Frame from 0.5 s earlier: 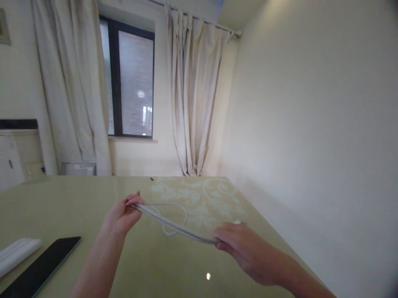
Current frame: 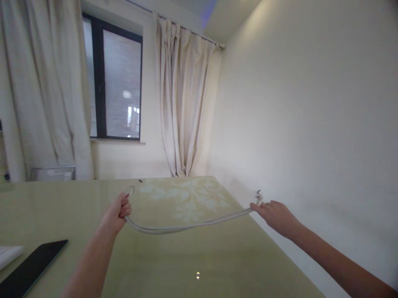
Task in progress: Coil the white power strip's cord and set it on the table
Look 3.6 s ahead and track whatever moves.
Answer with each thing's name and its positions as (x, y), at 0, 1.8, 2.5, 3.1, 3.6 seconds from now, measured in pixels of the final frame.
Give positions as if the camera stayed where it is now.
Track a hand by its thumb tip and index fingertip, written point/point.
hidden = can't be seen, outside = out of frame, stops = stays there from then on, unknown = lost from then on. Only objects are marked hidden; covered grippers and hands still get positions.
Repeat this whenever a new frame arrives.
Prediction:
white power strip with cord: (205, 223) (186, 184) (160, 186) (219, 196) (193, 203)
right hand: (261, 209)/(251, 207) (197, 187)/(193, 188) unknown

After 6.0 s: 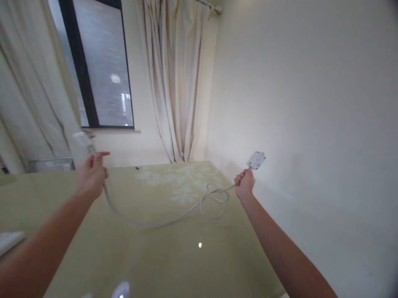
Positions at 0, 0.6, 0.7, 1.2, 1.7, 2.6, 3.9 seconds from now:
white power strip with cord: (256, 160) (198, 142) (195, 143) (201, 142) (198, 148) (160, 167) (126, 170)
left hand: (104, 149)/(116, 151) (174, 187)/(177, 188) (179, 194)/(181, 196) (177, 196)/(177, 201) (136, 163)/(136, 161) (171, 166)/(171, 177) (170, 167)/(169, 170)
right hand: (250, 165)/(246, 173) (198, 157)/(194, 168) (197, 156)/(194, 167) (203, 153)/(199, 162) (198, 157)/(195, 156) (177, 167)/(172, 171) (177, 180)/(170, 180)

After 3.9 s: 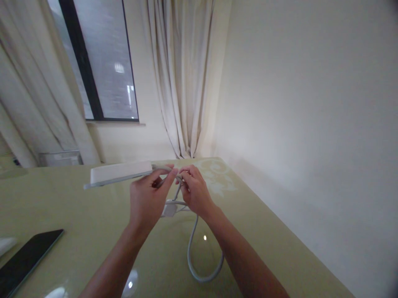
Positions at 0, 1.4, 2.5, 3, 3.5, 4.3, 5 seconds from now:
white power strip with cord: (121, 173) (143, 184) (135, 180) (107, 177) (183, 189) (217, 235) (193, 184)
left hand: (176, 171)/(175, 173) (176, 174)/(182, 174) (152, 169)/(156, 170) (123, 175)/(113, 178) (167, 174)/(167, 178) (207, 223)/(212, 216) (166, 178)/(174, 167)
right hand: (185, 183)/(176, 183) (190, 181)/(181, 174) (191, 176)/(183, 186) (213, 197)/(218, 226) (210, 174)/(210, 178) (211, 170)/(209, 172) (191, 177)/(188, 177)

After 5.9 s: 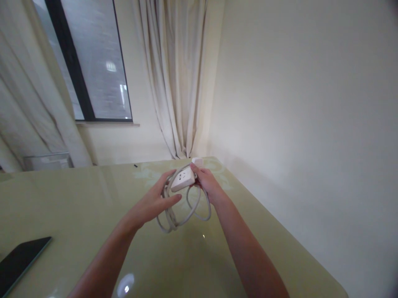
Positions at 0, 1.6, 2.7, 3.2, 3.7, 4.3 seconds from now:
white power strip with cord: (182, 179) (134, 184) (95, 209) stops
left hand: (180, 194)/(178, 171) (145, 179)/(146, 172) (153, 195)/(151, 192) (173, 200)/(173, 197) (172, 211)/(176, 203) (156, 201)/(152, 186)

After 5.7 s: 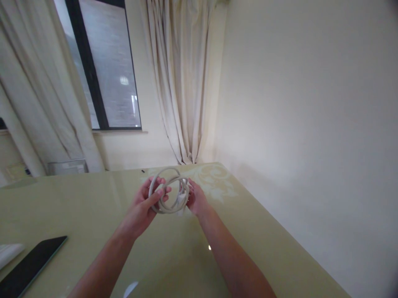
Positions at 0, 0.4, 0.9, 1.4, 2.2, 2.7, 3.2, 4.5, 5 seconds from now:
white power strip with cord: (180, 199) (190, 207) (176, 195) (168, 188) (182, 204) (170, 185) (143, 180) (177, 173) (156, 188)
left hand: (165, 190)/(161, 182) (160, 185)/(159, 183) (145, 175)/(143, 177) (133, 181)/(131, 174) (157, 178)/(165, 176) (161, 185)/(161, 171) (131, 182)/(120, 160) (145, 179)/(149, 166) (163, 198)/(166, 184)
right hand: (188, 178)/(184, 187) (188, 167)/(187, 167) (196, 162)/(194, 163) (191, 165)/(208, 154) (182, 168)/(189, 165) (162, 187)/(161, 183) (185, 171)/(191, 159) (175, 183)/(182, 164) (162, 199)/(166, 178)

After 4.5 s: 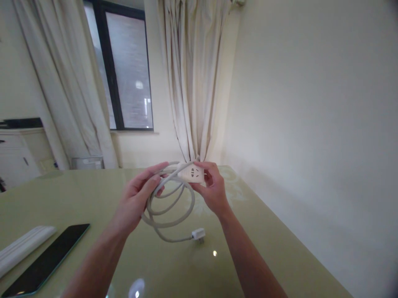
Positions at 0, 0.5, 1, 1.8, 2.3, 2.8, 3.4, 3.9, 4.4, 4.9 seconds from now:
white power strip with cord: (191, 173) (172, 185) (172, 191) (150, 245) (149, 271) (147, 271) (152, 247) (151, 240) stops
left hand: (162, 176)/(164, 165) (177, 195)/(179, 183) (176, 194)/(179, 180) (171, 226)/(169, 211) (169, 186)/(167, 173) (173, 191)/(172, 193) (146, 193)/(145, 198) (169, 210)/(176, 197) (165, 199)/(171, 198) (166, 206)/(165, 212)
right hand: (188, 182)/(195, 165) (176, 196)/(180, 177) (175, 199)/(175, 174) (210, 167)/(203, 162) (231, 160)/(229, 155) (260, 160)/(260, 154) (288, 167)/(283, 166) (273, 165)/(272, 161) (240, 159)/(238, 158) (222, 174)/(231, 171)

